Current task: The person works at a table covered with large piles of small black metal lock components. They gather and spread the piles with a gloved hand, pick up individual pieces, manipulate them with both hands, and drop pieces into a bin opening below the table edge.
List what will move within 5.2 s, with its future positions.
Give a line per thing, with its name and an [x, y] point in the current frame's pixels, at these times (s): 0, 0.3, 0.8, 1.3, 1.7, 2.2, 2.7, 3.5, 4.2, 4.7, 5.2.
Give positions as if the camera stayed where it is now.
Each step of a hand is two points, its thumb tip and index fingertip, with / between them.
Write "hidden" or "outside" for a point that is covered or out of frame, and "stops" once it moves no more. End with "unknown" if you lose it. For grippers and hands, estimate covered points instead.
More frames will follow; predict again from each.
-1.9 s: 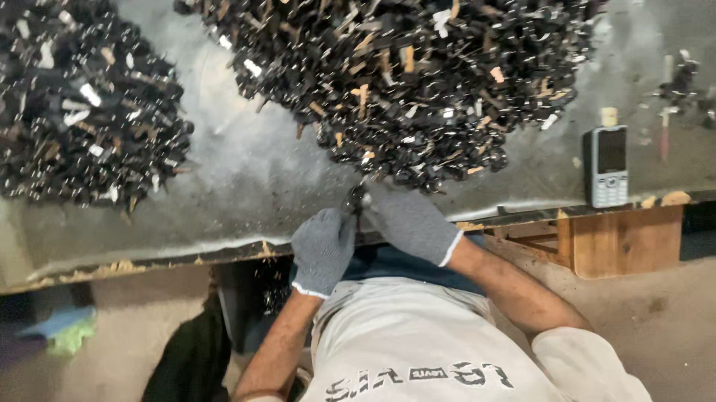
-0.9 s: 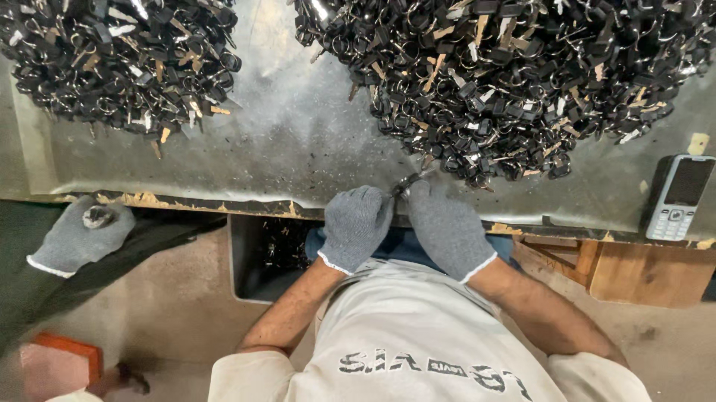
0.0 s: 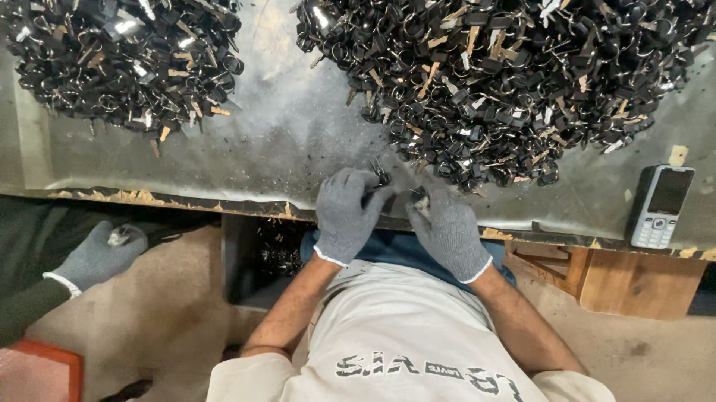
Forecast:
black-headed keys on a ring: [379, 176] [382, 180] [393, 177] [396, 171] [396, 170] [393, 174] [395, 173] [406, 186] [395, 174] [393, 177] [396, 187]
small knife with wrapped handle: [420, 199] [414, 206] [415, 194] [402, 188] [403, 183] hidden hidden [391, 215] [399, 187] [400, 194] [401, 202]
left hand: [385, 189]/[372, 178] [368, 189]/[380, 165] [388, 197]/[392, 175] [382, 194]/[388, 182] [385, 195]/[391, 183] [381, 198]/[385, 170] [382, 195]/[380, 185] [396, 192]/[398, 170] [383, 189]/[381, 178] [375, 199]/[379, 183] [384, 197]/[377, 189]
right hand: [412, 210]/[425, 175] [408, 215]/[421, 174] [411, 213]/[423, 184] [409, 196]/[419, 186] [408, 189]/[414, 173] [408, 200]/[417, 185] [409, 196]/[415, 170] [397, 224]/[409, 207] [397, 198]/[410, 183] [409, 194]/[411, 191] [403, 210]/[411, 197]

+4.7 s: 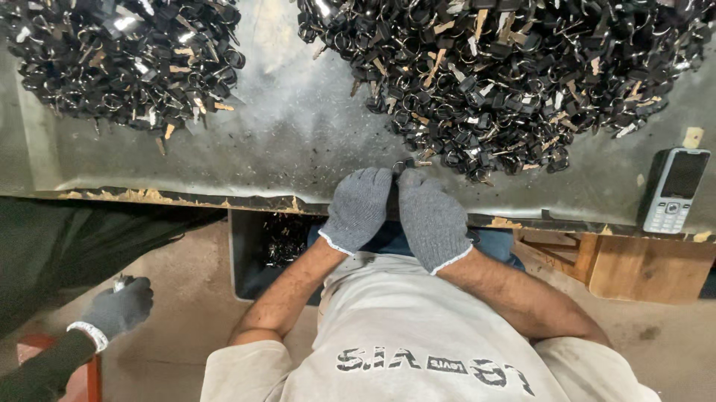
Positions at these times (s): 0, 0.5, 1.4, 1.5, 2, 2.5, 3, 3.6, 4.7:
black-headed keys on a ring: [401, 169] [404, 179] [402, 164] [403, 163] [400, 171] [417, 171] [430, 171] [417, 175] [431, 182]
left hand: [383, 191]/[387, 175] [392, 189]/[385, 181] [387, 179]/[388, 170] [389, 182]/[390, 174] [389, 185]/[387, 177] [402, 188]/[401, 163] [402, 196]/[417, 172] [406, 199]/[398, 201] [410, 201]/[407, 196]
right hand: [417, 186]/[420, 182] [412, 202]/[419, 188] [412, 184]/[417, 178] [412, 184]/[414, 178] [410, 184]/[420, 176] [431, 193]/[437, 181] [435, 196]/[437, 183] [438, 203]/[442, 189] [444, 209]/[449, 198]

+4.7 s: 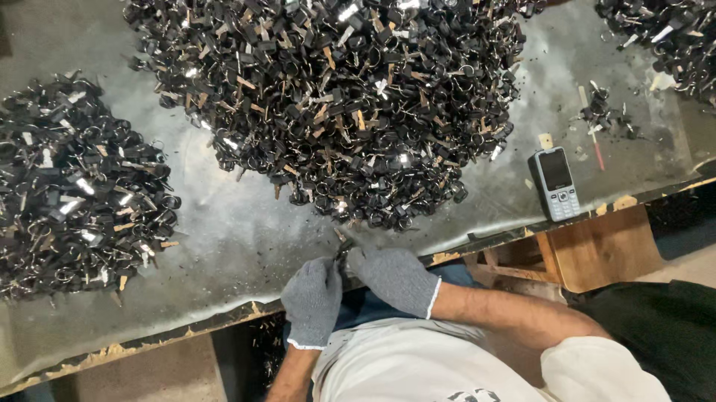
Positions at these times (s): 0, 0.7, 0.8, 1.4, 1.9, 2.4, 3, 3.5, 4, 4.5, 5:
black-headed keys on a ring: [343, 247] [342, 244] [341, 242] [343, 244] [335, 245] [325, 245] [291, 241] hidden hidden hidden hidden
small knife with wrapped handle: hidden hidden hidden hidden hidden hidden [344, 260] [365, 259] [347, 244] [341, 250] hidden
left hand: [336, 268]/[330, 265] [334, 265]/[332, 257] [334, 266]/[334, 257] [335, 269]/[334, 259] [333, 266]/[326, 250] [319, 265]/[317, 253] [284, 248]/[275, 243] [304, 240]/[298, 229] [337, 264]/[340, 248] [322, 256]/[316, 245] [325, 262]/[322, 248]
right hand: [360, 265]/[360, 254] [363, 258]/[354, 224] [358, 263]/[356, 232] [356, 262]/[353, 239] [348, 264]/[348, 236] [339, 259]/[338, 231] [350, 271]/[355, 245] [354, 271]/[354, 231] [360, 254]/[347, 228] [339, 262]/[346, 250] [347, 256]/[352, 249]

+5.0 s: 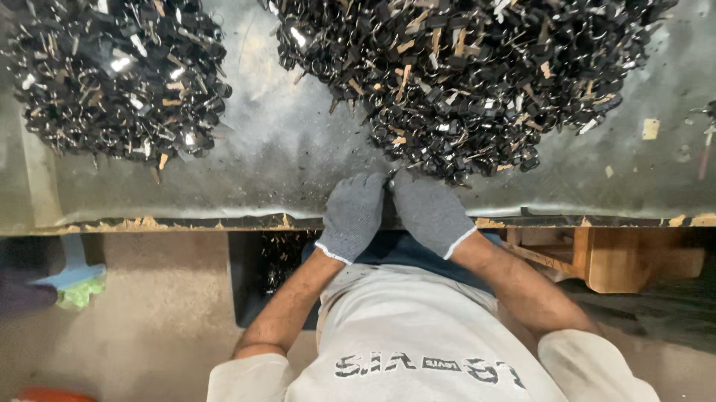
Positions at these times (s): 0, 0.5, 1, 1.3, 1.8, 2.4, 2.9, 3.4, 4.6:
black-headed keys on a ring: [390, 179] [397, 178] [397, 178] [398, 174] [404, 171] [400, 185] [396, 184] [396, 178] [385, 168]
left hand: [378, 194]/[379, 178] [384, 194]/[387, 181] [386, 197]/[396, 177] [387, 197]/[395, 177] [386, 198]/[400, 173] [393, 205]/[383, 204] [390, 202]/[383, 204] [383, 197]/[379, 198] [383, 173]/[376, 163]
right hand: [403, 193]/[409, 188] [411, 193]/[417, 186] [411, 200]/[411, 188] [412, 198]/[418, 185] [413, 199]/[414, 185] [418, 210]/[423, 203] [412, 204]/[418, 194] [403, 196]/[414, 187] [393, 209]/[399, 166]

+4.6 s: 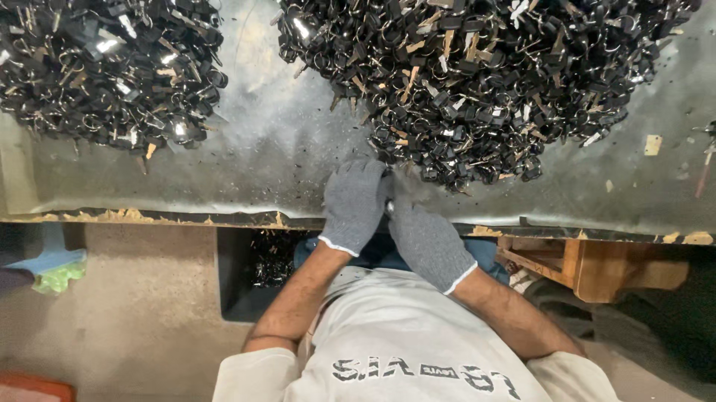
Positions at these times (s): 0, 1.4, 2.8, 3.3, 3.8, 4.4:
black-headed keys on a ring: [387, 172] [384, 175] [283, 130] [237, 70] stops
black-headed keys on a ring: hidden hidden hidden [396, 212] [387, 194] [377, 177]
small knife with wrapped handle: [389, 205] [386, 182] [406, 190] [419, 216] [426, 187] [391, 199]
left hand: [386, 179]/[379, 169] [369, 190]/[371, 180] [353, 174]/[345, 164] [396, 225]/[397, 209] [373, 205]/[371, 188] [368, 189]/[365, 170]
right hand: [395, 218]/[403, 173] [388, 192]/[400, 181] [399, 203]/[413, 186] [399, 232]/[405, 204] [404, 188]/[414, 185] [390, 210]/[401, 186]

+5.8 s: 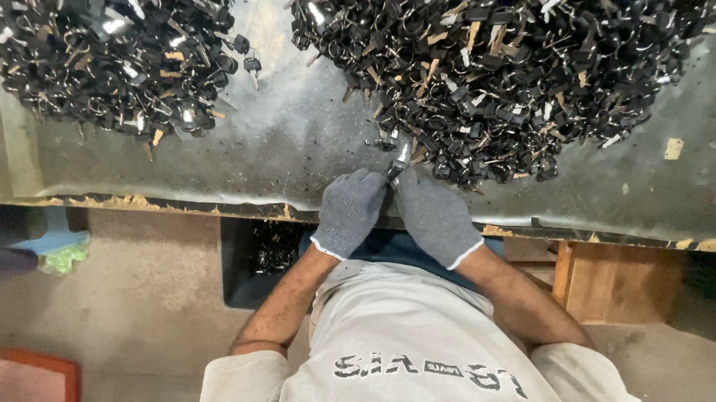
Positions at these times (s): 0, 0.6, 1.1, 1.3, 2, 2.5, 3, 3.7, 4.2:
black-headed keys on a ring: [397, 166] [409, 164] [410, 166] [415, 180] [394, 175] [387, 193] [398, 176] stops
small knife with wrapped handle: hidden hidden [415, 176] [416, 194] [397, 189] [386, 222] [402, 189] [402, 197] [400, 188]
left hand: [380, 191]/[380, 185] [388, 195]/[401, 172] [395, 194]/[400, 179] [395, 197]/[391, 192] [383, 200]/[372, 200] [379, 194]/[393, 160] [383, 191]/[381, 178] stops
right hand: [398, 196]/[409, 185] [421, 196]/[428, 184] [410, 199]/[418, 192] [428, 210]/[433, 191] [407, 199]/[415, 191] [388, 233]/[395, 208] [399, 203]/[412, 184] [407, 203]/[415, 184] [407, 195]/[415, 179]

